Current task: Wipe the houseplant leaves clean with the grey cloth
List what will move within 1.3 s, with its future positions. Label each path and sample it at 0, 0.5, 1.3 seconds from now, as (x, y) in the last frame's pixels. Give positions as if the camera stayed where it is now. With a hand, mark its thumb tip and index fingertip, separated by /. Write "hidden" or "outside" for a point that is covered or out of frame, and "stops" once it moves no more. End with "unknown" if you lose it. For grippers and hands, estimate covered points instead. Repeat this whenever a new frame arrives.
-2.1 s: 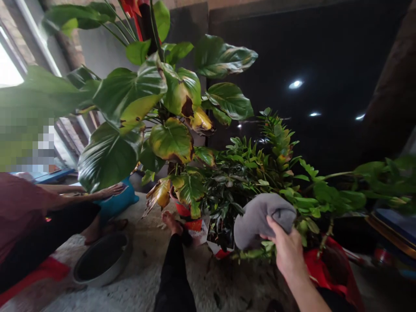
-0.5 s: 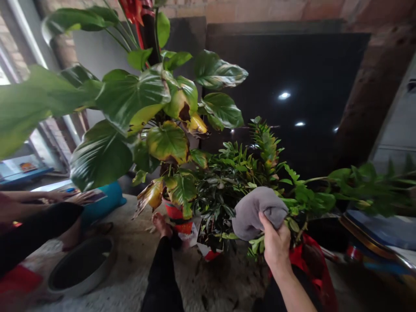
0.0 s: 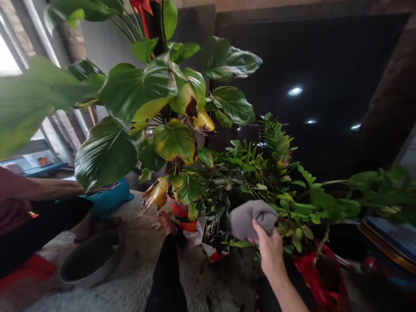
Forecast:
grey cloth: (252, 219) (257, 218) (240, 241)
right hand: (256, 212)/(259, 215) (257, 215)/(259, 217) (246, 238)/(248, 237)

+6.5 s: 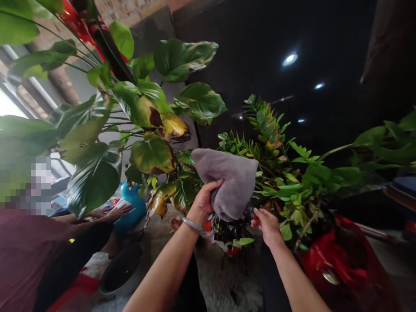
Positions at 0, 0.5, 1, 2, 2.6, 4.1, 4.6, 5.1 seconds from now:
grey cloth: (229, 180) (238, 195) (229, 198) (230, 237) (206, 217) (188, 227) (193, 227) (200, 234)
left hand: (224, 185)/(224, 184) (228, 194)/(232, 188) (222, 196)/(223, 191) (223, 243)/(225, 221) (195, 218)/(200, 209) (181, 232)/(184, 220) (187, 228)/(189, 220) (188, 233)/(193, 228)
right hand: (251, 209)/(255, 213) (255, 208)/(257, 214) (252, 211)/(255, 215) (250, 213)/(256, 217) (247, 215)/(255, 217) (229, 218)/(230, 223) stops

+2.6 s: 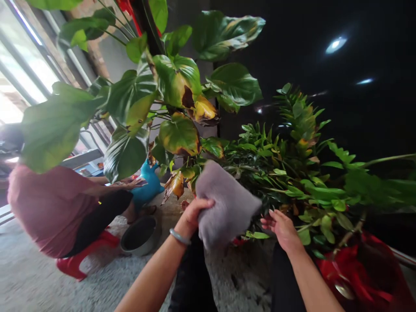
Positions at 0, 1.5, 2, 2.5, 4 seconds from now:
grey cloth: (224, 204) (206, 210) (209, 211) (213, 219) (236, 227)
left hand: (214, 203)/(219, 196) (199, 213)/(201, 203) (203, 211)/(205, 204) (203, 216)/(207, 212) (231, 226)/(233, 220)
right hand: (265, 210)/(271, 214) (246, 209)/(245, 214) (246, 211)/(246, 216) (247, 212)/(246, 215) (263, 208)/(265, 213)

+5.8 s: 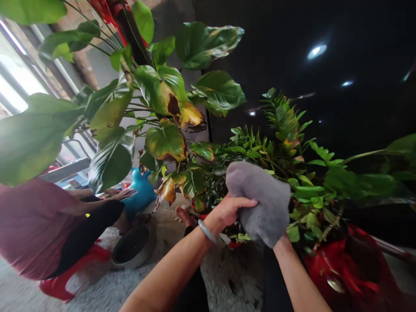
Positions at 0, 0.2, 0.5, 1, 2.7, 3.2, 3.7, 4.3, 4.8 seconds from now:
grey cloth: (261, 199) (249, 191) (249, 221) (238, 231) hidden hidden hidden (231, 249) (243, 233)
left hand: (259, 205)/(255, 192) (252, 201)/(248, 191) (250, 232)/(249, 212) (235, 240)/(235, 219) unknown

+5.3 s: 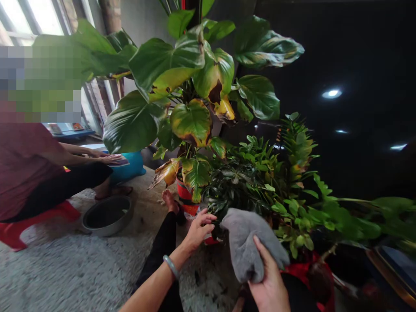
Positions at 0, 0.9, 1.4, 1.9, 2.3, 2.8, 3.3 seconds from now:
grey cloth: (251, 243) (241, 208) (235, 196) (247, 201) (229, 237) (256, 222) (243, 239)
right hand: (257, 236)/(257, 231) (238, 213)/(242, 210) (230, 207)/(234, 203) (239, 215)/(246, 208) (224, 241)/(228, 237) (244, 226)/(252, 220) (243, 234)/(244, 230)

